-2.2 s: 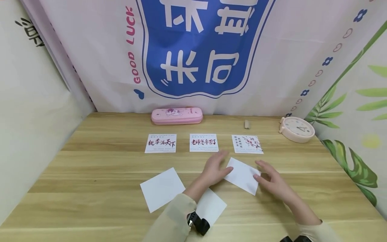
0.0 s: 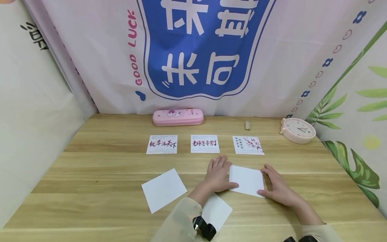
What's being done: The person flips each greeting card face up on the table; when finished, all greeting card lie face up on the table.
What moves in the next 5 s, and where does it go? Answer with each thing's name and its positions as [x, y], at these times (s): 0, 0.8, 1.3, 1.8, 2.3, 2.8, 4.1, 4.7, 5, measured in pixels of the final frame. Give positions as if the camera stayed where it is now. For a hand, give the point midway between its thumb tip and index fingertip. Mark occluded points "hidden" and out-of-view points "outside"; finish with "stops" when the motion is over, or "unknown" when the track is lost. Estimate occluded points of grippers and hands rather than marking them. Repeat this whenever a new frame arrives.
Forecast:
sunflower greeting card: [247, 181] [246, 182] [247, 182] [247, 182] [247, 181] [249, 180] [251, 167] [251, 163] [251, 163]
left hand: [230, 173] [228, 175] [228, 175] [228, 175] [229, 174] [230, 168] [231, 162] stops
right hand: [253, 180] [254, 179] [254, 179] [255, 179] [255, 177] [259, 174] [265, 167] [262, 166] [262, 166]

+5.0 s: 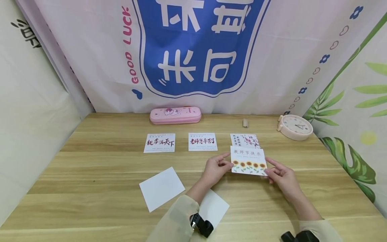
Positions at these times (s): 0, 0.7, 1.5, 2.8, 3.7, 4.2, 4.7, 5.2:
sunflower greeting card: [249, 161] [251, 162] [257, 170] stops
left hand: [226, 159] [229, 161] [238, 171] unknown
right hand: [260, 164] [260, 167] [265, 175] [262, 176] [267, 165] [236, 175] [215, 190] [209, 198]

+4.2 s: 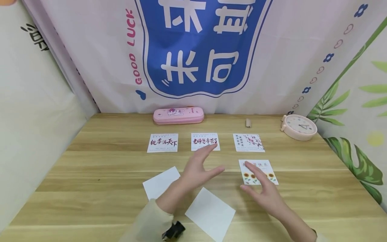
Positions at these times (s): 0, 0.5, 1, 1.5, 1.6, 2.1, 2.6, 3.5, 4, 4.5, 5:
peach greeting card with dark lettering: [210, 214] [210, 214] [209, 213] [209, 209] [210, 207] [207, 198] stops
left hand: [216, 157] [196, 179] [197, 190] [197, 195] [197, 194] [195, 190] [194, 191] [193, 191] stops
right hand: [238, 174] [218, 189] [212, 198] [212, 195] [212, 195] [212, 197] [214, 193] stops

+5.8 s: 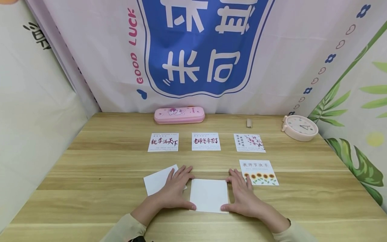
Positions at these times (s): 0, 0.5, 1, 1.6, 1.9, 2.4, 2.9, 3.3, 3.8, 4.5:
peach greeting card with dark lettering: [209, 196] [209, 195] [210, 188] [209, 180] [209, 178] [208, 174] stops
left hand: [191, 192] [191, 191] [190, 180] [188, 173] [188, 178] [187, 176] [187, 172] [187, 171] [187, 172] [189, 174]
right hand: [217, 194] [216, 192] [219, 181] [220, 175] [220, 178] [222, 175] [221, 172] [222, 172] [219, 172] [217, 175]

